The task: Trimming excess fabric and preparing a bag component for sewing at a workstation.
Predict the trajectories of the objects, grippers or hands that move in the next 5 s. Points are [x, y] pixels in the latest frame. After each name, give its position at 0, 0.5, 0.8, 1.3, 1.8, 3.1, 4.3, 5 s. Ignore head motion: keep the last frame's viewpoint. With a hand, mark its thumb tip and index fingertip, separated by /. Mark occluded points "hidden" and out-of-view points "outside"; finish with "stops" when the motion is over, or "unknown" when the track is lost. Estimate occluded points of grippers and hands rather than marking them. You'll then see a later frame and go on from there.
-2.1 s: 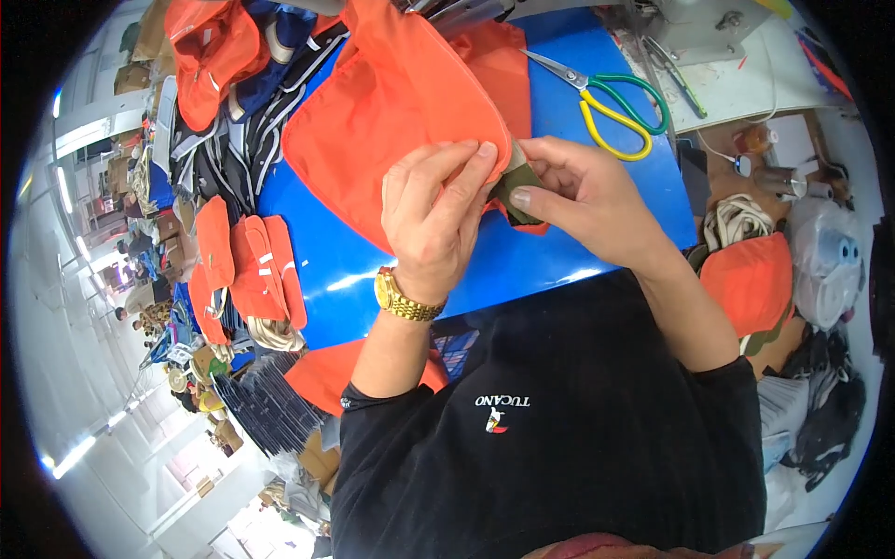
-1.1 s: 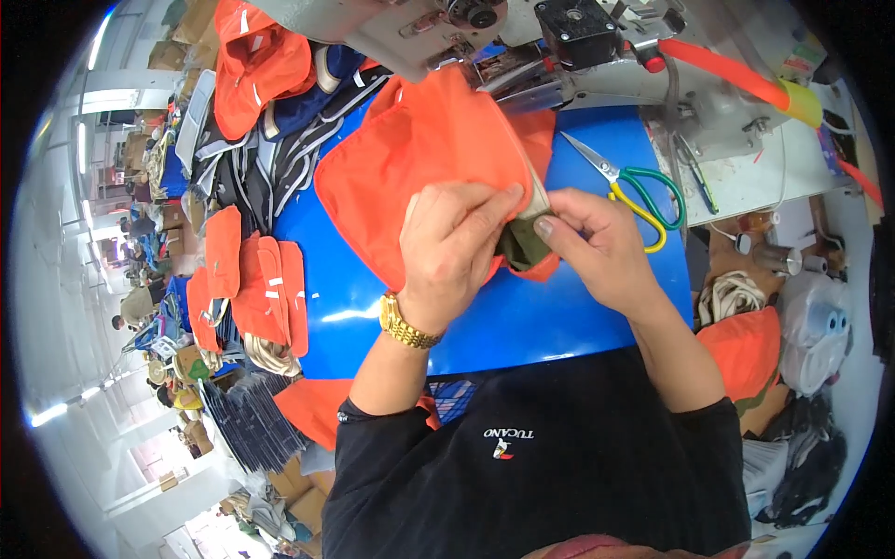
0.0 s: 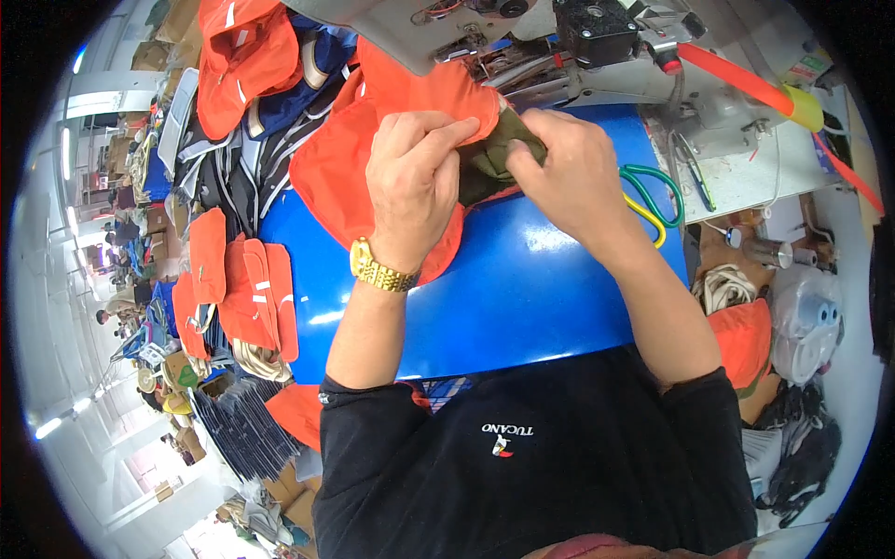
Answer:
olive and beige bag with orange lining: [392, 161] [391, 175] [390, 186] [421, 207] [433, 216] [442, 215] [439, 200] [468, 221]
left hand: [447, 148]/[469, 129] [463, 135]/[484, 105] [474, 125]/[486, 95] [511, 157]/[500, 121] [556, 283]/[535, 290] [578, 247]/[556, 253] [444, 108]/[436, 98] [454, 56]/[465, 37]
right hand: [516, 140]/[529, 138] [525, 169]/[516, 173] [522, 170]/[518, 176] [530, 175]/[532, 183] [521, 189]/[530, 208] [500, 124]/[481, 105] [561, 164]/[553, 124] [510, 146]/[497, 119]

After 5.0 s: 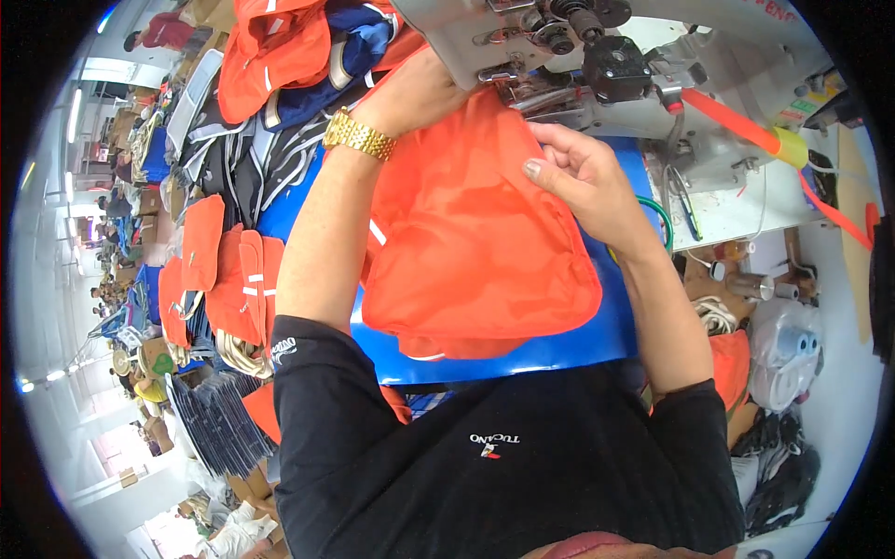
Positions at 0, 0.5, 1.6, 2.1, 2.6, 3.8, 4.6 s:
olive and beige bag with orange lining: [475, 231] [472, 218] [424, 142] [413, 144] [392, 145] [425, 217] [415, 272]
scissors with yellow and green handles: [653, 219] [653, 219] [653, 219] [653, 219] [653, 219] [628, 180] [622, 183]
left hand: [480, 77]/[493, 60] [451, 67]/[471, 45] [554, 152]/[499, 96] [507, 148]/[492, 92] [473, 157]/[482, 111] [380, 300]/[377, 290] [237, 194]/[237, 181]

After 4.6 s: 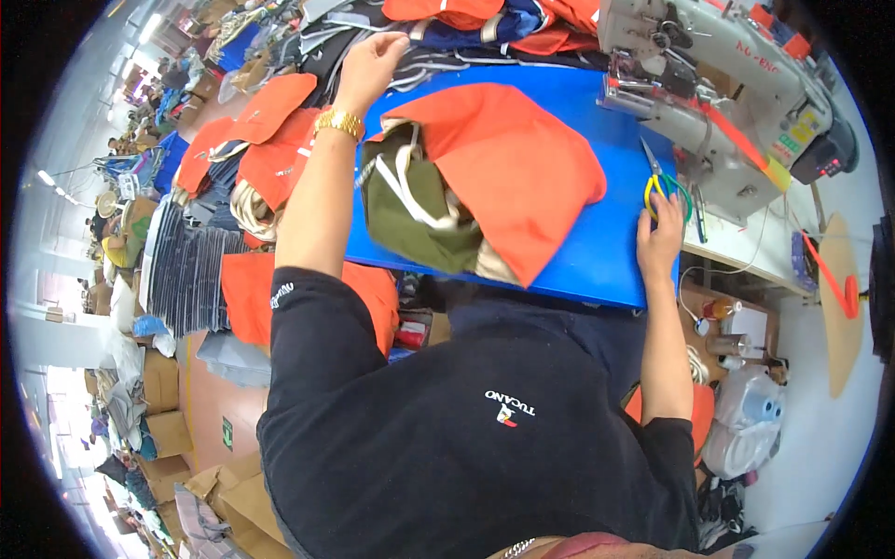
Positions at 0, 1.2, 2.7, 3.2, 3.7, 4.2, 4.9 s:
olive and beige bag with orange lining: [482, 182] [497, 177] [556, 204] [553, 187] [561, 187] [566, 178] [586, 171]
orange fabric panel with white label: [277, 161] [277, 161] [277, 161] [281, 162] [285, 156] [254, 119] [479, 172]
left hand: [398, 43]/[396, 40] [515, 205]/[519, 156] [555, 77]/[555, 61] [319, 172]/[317, 170] [287, 172]/[286, 175] [313, 60]/[313, 58] [524, 272]/[524, 257]
right hand: [646, 211]/[653, 194] [576, 203]/[568, 191] [631, 261]/[623, 247] [636, 246]/[622, 236] [637, 245]/[625, 234] [639, 239]/[628, 225] [617, 237]/[608, 222]

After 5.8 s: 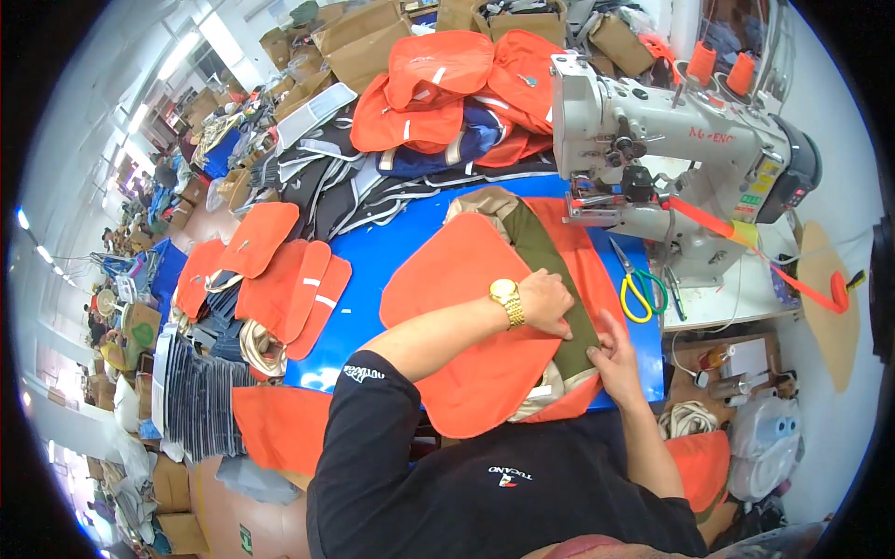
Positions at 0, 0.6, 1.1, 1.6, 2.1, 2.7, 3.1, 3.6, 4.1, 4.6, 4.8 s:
olive and beige bag with orange lining: [552, 273] [536, 260] [556, 284] [572, 269] [568, 267] [567, 268] [569, 267] [569, 266] [577, 256] [598, 320] [600, 325]
orange fabric panel with white label: [468, 328] [468, 344] [507, 337] [523, 331] [521, 327] [521, 326] [523, 324] [525, 322] [537, 301] [553, 256] [558, 251]
left hand: [563, 338]/[550, 312] [578, 351]/[575, 338] [514, 285]/[512, 278] [543, 272]/[538, 262] [535, 270]/[526, 259] [533, 264]/[521, 254] [536, 261]/[526, 253] [533, 261]/[532, 255] [540, 238]/[537, 234] [551, 199]/[557, 188] [557, 193]/[563, 182]
right hand: [590, 352]/[596, 315] [596, 338]/[597, 309] [560, 354]/[565, 338] [559, 313]/[562, 313] [566, 321]/[568, 322] [568, 322]/[577, 327] [569, 323]/[580, 331] [568, 322]/[574, 307] [576, 303]/[575, 299] [599, 276]/[596, 270] [599, 269]/[596, 262]

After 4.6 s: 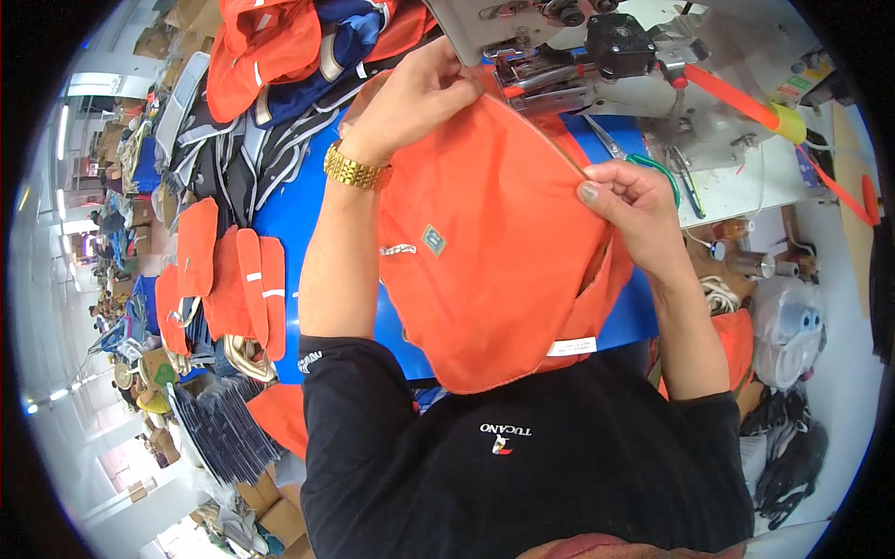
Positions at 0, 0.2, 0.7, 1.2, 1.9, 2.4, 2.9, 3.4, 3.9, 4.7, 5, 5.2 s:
olive and beige bag with orange lining: [587, 259] [591, 264] [573, 252] [555, 243] [545, 242] [544, 223] [537, 238] [541, 247] [540, 236] [529, 193] [532, 211] [542, 181]
orange fabric panel with white label: [482, 245] [484, 235] [478, 214] [454, 182] [452, 195] [429, 165] [436, 146] [440, 148] [431, 141] [428, 152] [430, 167] [432, 165]
left hand: [476, 87]/[483, 66] [485, 75]/[490, 53] [471, 57]/[476, 33] [527, 302]/[500, 250] [577, 331]/[564, 326] [550, 181]/[489, 124] [504, 187]/[520, 153] [519, 196]/[539, 160] [519, 170]/[534, 133] [554, 282]/[541, 253] [593, 333]/[586, 315] [587, 272]/[589, 225]
right hand: [579, 191]/[573, 180] [577, 181]/[572, 167] [548, 162]/[543, 151] [560, 159]/[548, 155] [567, 263]/[554, 221] [571, 277]/[534, 238] [548, 218]/[539, 181] [541, 207]/[531, 189] [538, 180]/[517, 153] [562, 230]/[559, 220] [561, 266]/[540, 233] [588, 288]/[560, 254]

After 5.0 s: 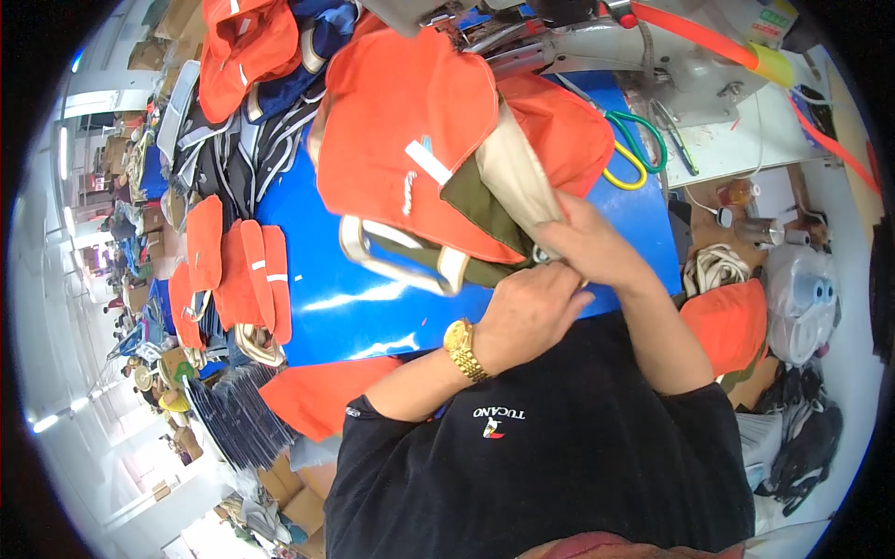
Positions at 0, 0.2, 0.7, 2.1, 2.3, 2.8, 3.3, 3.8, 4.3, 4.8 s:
olive and beige bag with orange lining: [510, 175] [521, 145] [513, 177] [497, 179] [495, 179] [487, 174] [495, 169] [503, 157] [505, 138] [523, 162]
orange fabric panel with white label: [406, 140] [409, 138] [385, 129] [378, 135] [373, 138] [370, 142] [378, 138] [383, 134] [386, 135] [411, 161]
left hand: [582, 297]/[573, 278] [565, 231]/[558, 179] [463, 117]/[465, 74] [457, 96]/[474, 73] [452, 86]/[473, 66] [447, 85]/[462, 68] [454, 93]/[465, 74] [465, 109]/[467, 86] [478, 138]/[458, 112] [489, 210]/[501, 182]
right hand: [544, 228]/[523, 197] [575, 250]/[545, 218] [551, 218]/[537, 167] [493, 121]/[473, 86] [493, 117]/[473, 82] [491, 119]/[474, 82] [498, 133]/[477, 103] [523, 161]/[495, 131] [547, 178]/[535, 157] [555, 228]/[532, 205]

